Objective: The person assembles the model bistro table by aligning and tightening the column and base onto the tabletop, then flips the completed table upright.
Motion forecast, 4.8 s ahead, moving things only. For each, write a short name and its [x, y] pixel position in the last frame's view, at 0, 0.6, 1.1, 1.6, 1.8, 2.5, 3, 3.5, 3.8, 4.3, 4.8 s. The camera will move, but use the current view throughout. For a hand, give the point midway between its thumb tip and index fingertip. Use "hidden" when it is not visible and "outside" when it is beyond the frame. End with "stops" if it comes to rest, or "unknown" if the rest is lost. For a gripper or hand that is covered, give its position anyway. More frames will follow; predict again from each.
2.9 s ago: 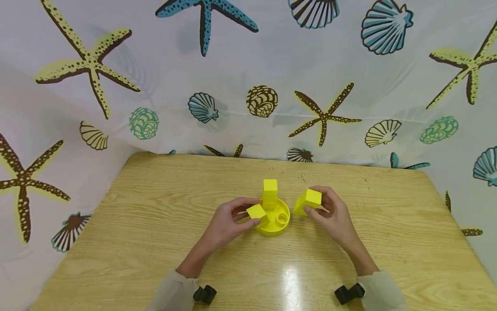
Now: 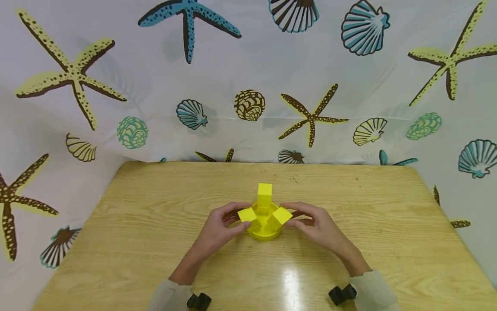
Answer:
right hand: [268, 208] [265, 213] [257, 211] [260, 210] [259, 212] [258, 208] [256, 207] [252, 205] [254, 206] [257, 203] [261, 202]

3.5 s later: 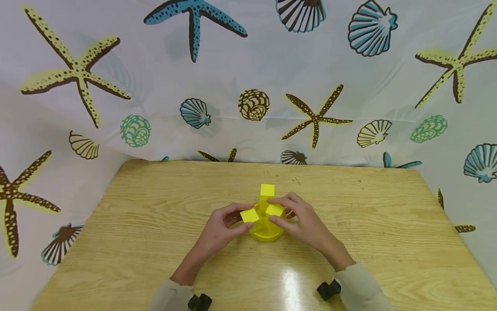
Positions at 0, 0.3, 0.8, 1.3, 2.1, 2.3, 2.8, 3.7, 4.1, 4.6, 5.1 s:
right hand: [254, 205] [257, 206] [259, 204] [263, 203] [265, 207] [268, 208] [269, 212] [266, 214] stops

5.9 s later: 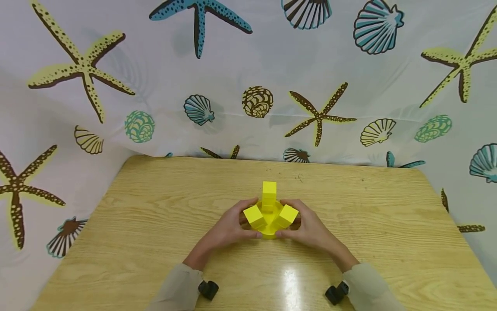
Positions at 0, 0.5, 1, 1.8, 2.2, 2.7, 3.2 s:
yellow round tabletop with legs: [269, 221] [269, 221] [270, 219] [270, 211] [272, 208] stops
yellow square table leg: [284, 218] [285, 217] [285, 209] [283, 194] [289, 186] [291, 190] hidden
left hand: [246, 209] [247, 210] [247, 209] [241, 199] [242, 201] [241, 200] [244, 197]
right hand: [263, 210] [262, 211] [264, 207] [268, 208] [274, 204] [272, 203] [272, 199]

